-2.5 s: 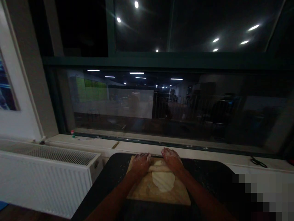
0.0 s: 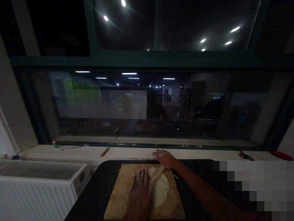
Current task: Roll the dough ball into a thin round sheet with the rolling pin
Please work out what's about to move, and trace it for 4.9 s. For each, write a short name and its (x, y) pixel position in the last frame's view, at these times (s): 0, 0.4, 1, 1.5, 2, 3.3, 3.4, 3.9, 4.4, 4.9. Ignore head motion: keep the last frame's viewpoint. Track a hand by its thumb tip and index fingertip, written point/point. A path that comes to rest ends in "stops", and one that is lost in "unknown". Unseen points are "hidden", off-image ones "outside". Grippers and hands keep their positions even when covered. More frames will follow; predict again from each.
wooden rolling pin: (157, 174) (165, 184) (158, 177) (169, 185) (159, 179) (167, 188) (168, 192) (175, 190) (192, 178) (194, 179)
flattened dough: (158, 186) (156, 183) (159, 185) (156, 183) (157, 183) (158, 183) (157, 184) (157, 185) (161, 193) (155, 201)
wooden cutting board: (145, 190) (145, 190) (145, 190) (145, 190) (145, 190) (145, 190) (145, 190) (145, 190) (145, 190) outside
left hand: (149, 183)/(149, 171) (161, 203)/(162, 187) (156, 189)/(156, 174) (165, 206)/(168, 189) (156, 194)/(157, 178) (159, 197)/(161, 181) (159, 211)/(163, 192) (151, 171)/(151, 166) (159, 187)/(162, 176) (156, 187)/(157, 172)
right hand: (156, 157)/(152, 156) (174, 174)/(169, 168) (154, 157)/(151, 154) (177, 174)/(172, 165) (159, 161)/(155, 158) (177, 181)/(173, 175) (179, 190)/(176, 178) (183, 197)/(184, 188) (196, 187)/(190, 181) (196, 186)/(189, 183)

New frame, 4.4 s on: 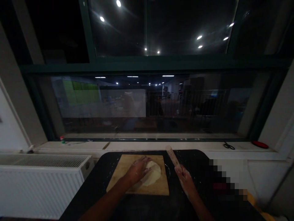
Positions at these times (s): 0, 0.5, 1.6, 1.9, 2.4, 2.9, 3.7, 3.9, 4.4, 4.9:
wooden rolling pin: (175, 162) (177, 162) (152, 174) (150, 173) (151, 180) (151, 178) (154, 179) (155, 169) (155, 175) (154, 165)
flattened dough: (151, 173) (139, 169) (145, 184) (145, 182) (147, 182) (147, 182) (146, 170) stops
wooden cutting board: (140, 174) (141, 183) (130, 174) (127, 172) stops
left hand: (149, 169)/(152, 161) (140, 162)/(143, 154) unknown
right hand: (176, 167)/(175, 165) (177, 166)/(174, 166) (161, 171)/(167, 173) (153, 170)/(159, 167) (161, 174)/(161, 169) (160, 166)/(160, 162) (165, 179)/(163, 172) (162, 157)/(161, 157) (167, 170)/(165, 166) (161, 152)/(160, 151)

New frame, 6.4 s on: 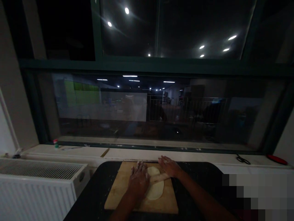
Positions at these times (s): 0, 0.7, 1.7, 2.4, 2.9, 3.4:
wooden rolling pin: (158, 178) (160, 185) (161, 191) (157, 173) (153, 186) (155, 171)
left hand: (145, 174)/(146, 165) (149, 185)/(149, 174) (147, 191)/(150, 182) (149, 162)/(152, 156) (142, 181)/(145, 171) (146, 163)/(148, 160)
right hand: (161, 164)/(158, 161) (170, 177)/(167, 173) (170, 195)/(170, 186) (167, 171)/(164, 166) (163, 194)/(159, 184) unknown

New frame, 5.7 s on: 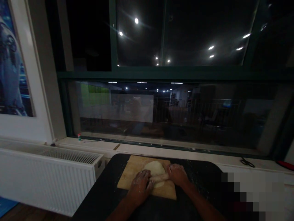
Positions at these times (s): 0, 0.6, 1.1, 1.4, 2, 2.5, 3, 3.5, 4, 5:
wooden rolling pin: (159, 178) (160, 168) (164, 174) (163, 172) (162, 174) (162, 173) (160, 171) (165, 183) (160, 168) (161, 170)
left hand: (151, 179)/(152, 173) (153, 165)/(151, 159) (157, 179)/(158, 168) (157, 174)/(156, 165) (155, 171)/(155, 163) (155, 173)/(155, 165) (153, 170)/(153, 163) (156, 191)/(161, 178) (152, 170)/(154, 164) (156, 178)/(156, 167)

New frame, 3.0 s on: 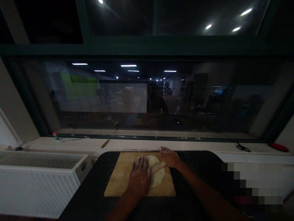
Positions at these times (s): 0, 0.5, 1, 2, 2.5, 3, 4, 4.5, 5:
wooden rolling pin: (157, 168) (164, 184) (156, 165) (158, 168) (152, 161) (156, 164) (154, 162) (157, 167) (154, 162)
left hand: (149, 169)/(148, 160) (153, 198)/(158, 181) (148, 170)/(149, 162) (152, 180)/(152, 167) (144, 166)/(147, 159) (149, 175)/(150, 162) (148, 166)/(147, 157) (153, 178)/(152, 164) (147, 165)/(145, 156)
right hand: (162, 156)/(159, 152) (176, 180)/(173, 170) (157, 150)/(155, 148) (165, 153)/(164, 155) (154, 148)/(152, 149) (164, 156)/(159, 152) (157, 151)/(153, 148) (166, 159)/(161, 155) (152, 149)/(150, 148)

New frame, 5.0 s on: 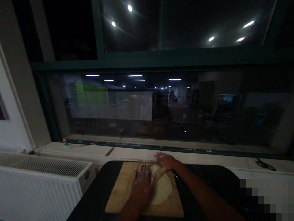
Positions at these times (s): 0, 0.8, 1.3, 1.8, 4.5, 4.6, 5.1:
wooden rolling pin: (159, 174) (164, 180) (160, 174) (163, 191) (160, 175) (159, 174) (167, 190)
left hand: (152, 177)/(149, 167) (158, 186)/(157, 171) (150, 171)/(149, 164) (151, 186)/(154, 173) (156, 183)/(154, 172) (155, 182)/(152, 172) (159, 191)/(157, 174)
right hand: (157, 159)/(154, 158) (173, 172)/(167, 166) unknown

